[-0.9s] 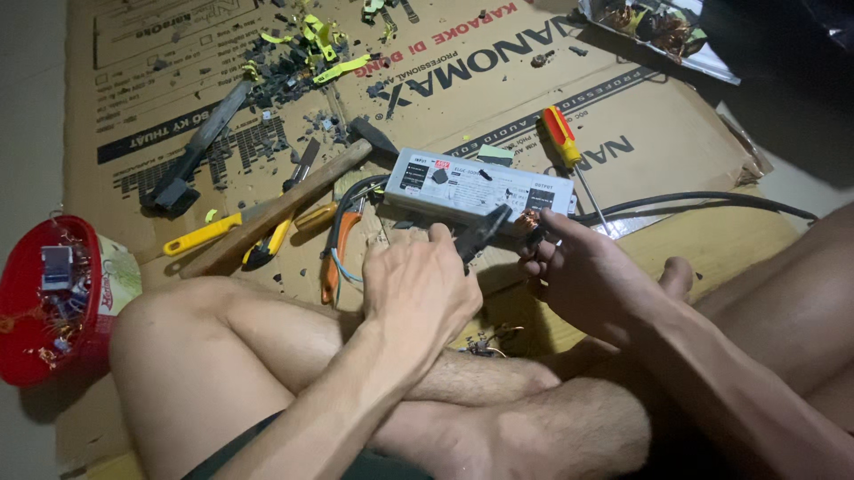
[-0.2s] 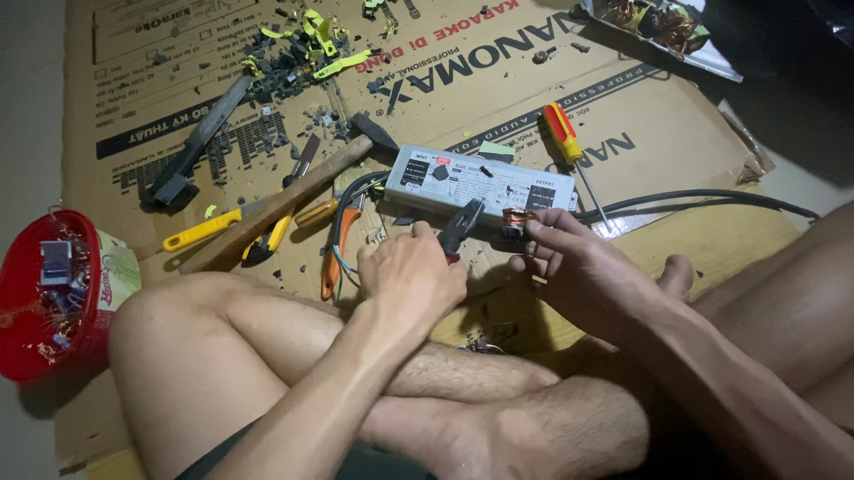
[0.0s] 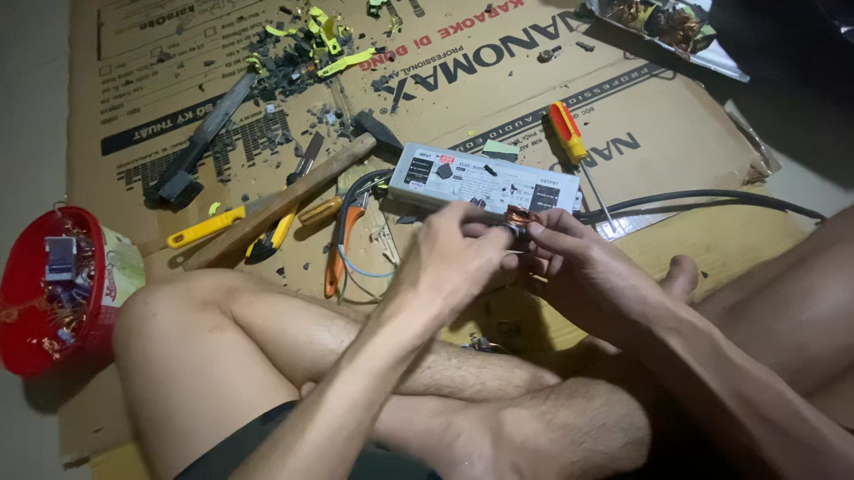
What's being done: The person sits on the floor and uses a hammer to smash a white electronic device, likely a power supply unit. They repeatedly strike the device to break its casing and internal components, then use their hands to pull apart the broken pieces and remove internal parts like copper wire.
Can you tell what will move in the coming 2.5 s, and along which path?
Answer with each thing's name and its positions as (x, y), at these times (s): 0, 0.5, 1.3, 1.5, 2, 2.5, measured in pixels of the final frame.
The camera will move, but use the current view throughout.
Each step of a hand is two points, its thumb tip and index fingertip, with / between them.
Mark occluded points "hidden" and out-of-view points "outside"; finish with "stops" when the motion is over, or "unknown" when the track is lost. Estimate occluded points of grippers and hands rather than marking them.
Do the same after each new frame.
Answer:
small copper wire coil on black core: (516, 224) (495, 243) (505, 264) (514, 256) (507, 227) (505, 244)
left hand: (510, 249)/(494, 229) (509, 257)/(502, 251) (497, 282)/(487, 290) (506, 276)/(501, 265) (506, 242)/(501, 224) (488, 259)/(487, 250)
right hand: (521, 218)/(520, 214) (517, 244)/(513, 227) (518, 249)/(511, 254) (543, 225)/(533, 234) (558, 203)/(552, 212) (524, 242)/(520, 234)

